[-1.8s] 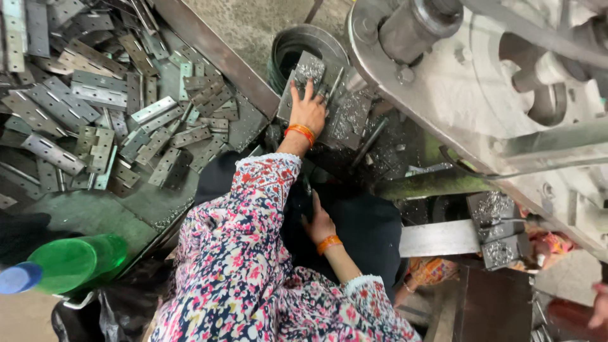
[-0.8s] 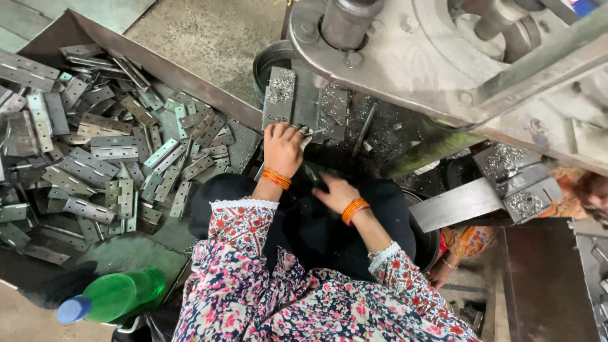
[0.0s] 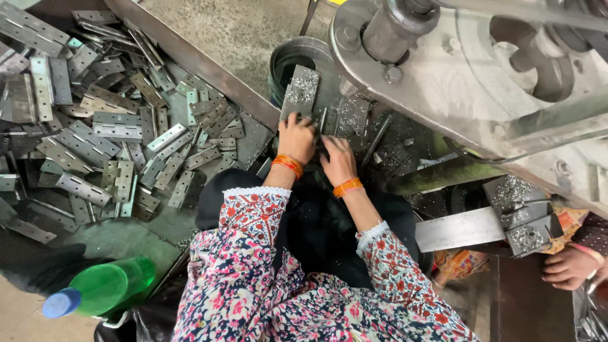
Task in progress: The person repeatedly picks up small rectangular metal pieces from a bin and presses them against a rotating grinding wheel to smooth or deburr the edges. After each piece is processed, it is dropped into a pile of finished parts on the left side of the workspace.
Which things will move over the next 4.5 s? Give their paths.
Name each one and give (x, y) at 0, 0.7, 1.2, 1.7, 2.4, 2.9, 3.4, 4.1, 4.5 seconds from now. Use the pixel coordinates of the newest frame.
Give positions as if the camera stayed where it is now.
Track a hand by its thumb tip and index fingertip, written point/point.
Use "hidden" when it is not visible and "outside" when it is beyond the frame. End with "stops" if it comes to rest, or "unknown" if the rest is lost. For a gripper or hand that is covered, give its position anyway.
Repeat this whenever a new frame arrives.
metal lever with black grip: (318, 174) (317, 202) (316, 208) (320, 203) (317, 209) (314, 208) (319, 197) (320, 191) (322, 189)
steel hinge: (321, 125) (320, 122) (321, 122) (323, 114) (324, 117) (324, 106) (325, 98) (330, 94) (330, 94)
left hand: (313, 138)/(314, 129) (314, 140)/(313, 135) (315, 142)/(312, 139) (317, 133)/(315, 129) (316, 137)/(313, 135) (316, 125)/(314, 122) (318, 123)/(315, 116) (230, 160)/(233, 145) (194, 197)/(177, 184)
right hand: (322, 155)/(322, 134) (316, 227)/(325, 197) (311, 226)/(324, 199) (319, 224)/(327, 196) (313, 228)/(323, 203) (310, 228)/(322, 203) (319, 222)/(327, 194) (324, 212)/(330, 188) (323, 211)/(329, 187)

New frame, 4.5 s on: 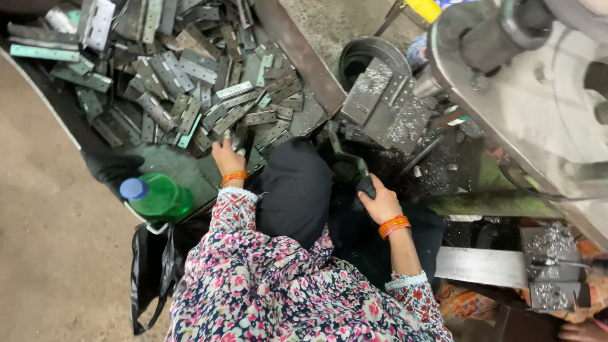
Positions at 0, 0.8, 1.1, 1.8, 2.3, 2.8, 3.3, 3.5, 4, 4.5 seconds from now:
metal lever with black grip: (363, 174) (366, 176) (364, 175) (349, 189) (354, 186) (360, 187) (358, 182) (348, 192) (363, 175) (367, 172)
steel hinge: (241, 141) (394, 113) (388, 114) (387, 99) (390, 95) (392, 95) (391, 91) (396, 87) (392, 96) (389, 113)
left hand: (240, 152)/(228, 136) (378, 147)/(383, 141) (370, 133)/(371, 125) (371, 123)/(369, 118) (375, 119)/(372, 116) (375, 114)/(373, 113) (374, 114)/(375, 106) (379, 112)/(379, 101) (374, 124)/(373, 118) (368, 134)/(368, 128)
right hand: (360, 194)/(371, 173) (361, 194)/(373, 173) (359, 194)/(370, 172) (341, 212)/(360, 187) (346, 211)/(362, 182) (353, 208)/(368, 184) (352, 204)/(367, 180) (341, 212)/(358, 187) (357, 196)/(372, 172) (361, 192)/(374, 169)

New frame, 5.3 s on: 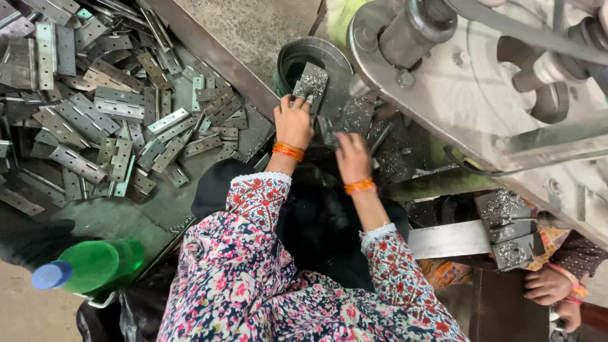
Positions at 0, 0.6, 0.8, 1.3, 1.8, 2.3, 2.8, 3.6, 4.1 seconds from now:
metal lever with black grip: (327, 180) (328, 180) (324, 190) (322, 196) (318, 200) (313, 197) (314, 201) (320, 179) (322, 183)
steel hinge: (321, 128) (327, 121) (327, 115) (328, 116) (328, 111) (328, 99) (330, 99) (336, 88) (336, 88)
steel hinge: (224, 155) (224, 155) (224, 155) (224, 155) (224, 155) (224, 155) (224, 155) (216, 160) (213, 166)
left hand: (305, 124)/(308, 105) (320, 143)/(318, 138) (320, 135)/(319, 132) (319, 133)/(319, 130) (322, 125)/(320, 121) (322, 123)/(321, 118) (325, 121)/(323, 112) (227, 170)/(223, 156) (219, 165)/(210, 151)
right hand: (341, 150)/(340, 135) (329, 201)/(338, 174) (323, 217)/(334, 187) (320, 221)/(330, 190) (315, 224)/(326, 191) (311, 225)/(323, 193) (310, 225)/(320, 195) (322, 203)/(327, 177) (323, 204)/(328, 179)

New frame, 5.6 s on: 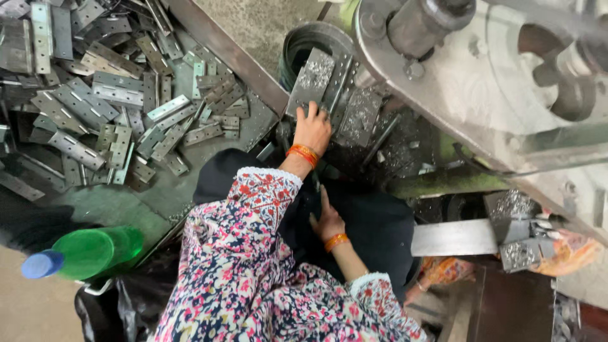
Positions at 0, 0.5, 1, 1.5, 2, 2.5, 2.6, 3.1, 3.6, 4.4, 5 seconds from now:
metal lever with black grip: (315, 192) (317, 189) (314, 190) (319, 185) (324, 179) (325, 173) (324, 172) hidden hidden (320, 183) (322, 183)
steel hinge: (334, 103) (339, 88) (340, 85) (339, 84) (339, 88) (331, 112) (332, 112) (351, 122) (332, 108) (332, 98) (336, 90)
left hand: (326, 126)/(323, 123) (328, 115)/(326, 111) (331, 106)/(329, 102) (331, 109)/(331, 98) (330, 114)/(328, 109) (319, 137)/(318, 128) (321, 134)/(320, 126) (324, 118)/(327, 105) (328, 126)/(323, 111) (323, 118)/(324, 110) (329, 109)/(327, 106)
right hand: (307, 216)/(321, 185) (312, 214)/(326, 183) (312, 216)/(323, 183) (317, 210)/(327, 179) (321, 202)/(330, 173) (322, 193)/(330, 165) (323, 193)/(331, 166) (360, 141)/(374, 126) (333, 141)/(334, 121) (316, 209)/(329, 177) (317, 209)/(328, 177)

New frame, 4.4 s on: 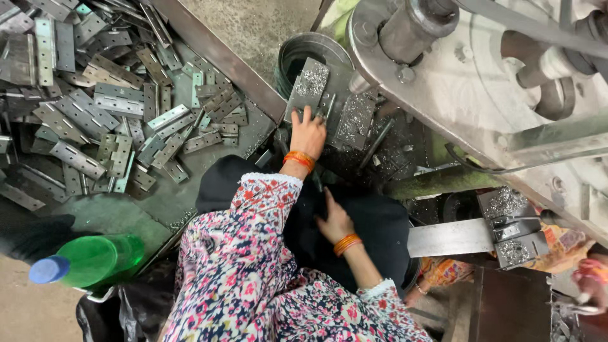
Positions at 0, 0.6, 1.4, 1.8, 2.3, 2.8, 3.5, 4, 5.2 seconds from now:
metal lever with black grip: (319, 193) (321, 192) (311, 193) (321, 189) (321, 178) (325, 181) (321, 184) (320, 189) (324, 190)
steel hinge: (329, 110) (332, 102) (333, 89) (337, 84) stops
steel hinge: (166, 150) (166, 150) (166, 150) (166, 150) (154, 150) (181, 158) (328, 124) (324, 115) (329, 108)
left hand: (320, 129)/(321, 122) (325, 120)/(323, 117) (329, 115)/(325, 106) (315, 112)/(308, 101) (180, 155)/(172, 142) (190, 159)/(181, 149) (316, 142)/(313, 133) (318, 134)/(316, 126) (323, 132)/(321, 126)
right hand: (316, 218)/(328, 186) (317, 219)/(327, 186) (311, 220)/(320, 188) (322, 214)/(327, 183) (324, 199)/(329, 178) (325, 202)/(330, 179) (321, 206)/(325, 178) (316, 215)/(330, 181) (321, 214)/(332, 186)

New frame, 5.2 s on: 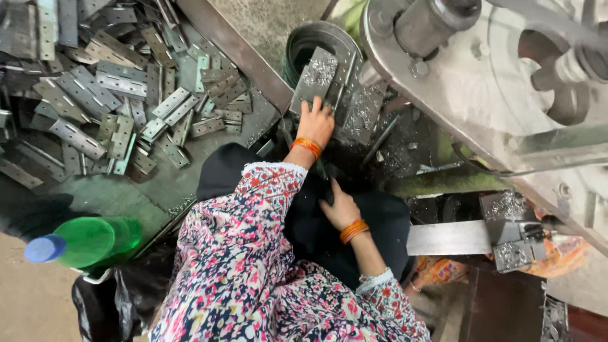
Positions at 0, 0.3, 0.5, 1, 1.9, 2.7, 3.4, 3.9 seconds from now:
metal lever with black grip: (326, 182) (315, 196) (321, 195) (315, 191) (324, 182) (330, 172) (329, 175) (328, 177)
steel hinge: (337, 99) (339, 100) (342, 99) (340, 89) (344, 84) (339, 126) (336, 116) (336, 101)
left hand: (328, 123)/(327, 118) (329, 119)/(328, 115) (330, 117)/(330, 109) (331, 112)/(332, 104) (334, 111)/(336, 97) (333, 125)/(332, 117) (316, 114)/(319, 99) (326, 122)/(325, 118)
right hand: (321, 206)/(333, 179) (309, 215)/(323, 191) (314, 213)/(329, 186) (311, 213)/(325, 189) (321, 205)/(334, 177) (329, 184)/(339, 165) (335, 142)/(337, 129) (323, 199)/(336, 172)

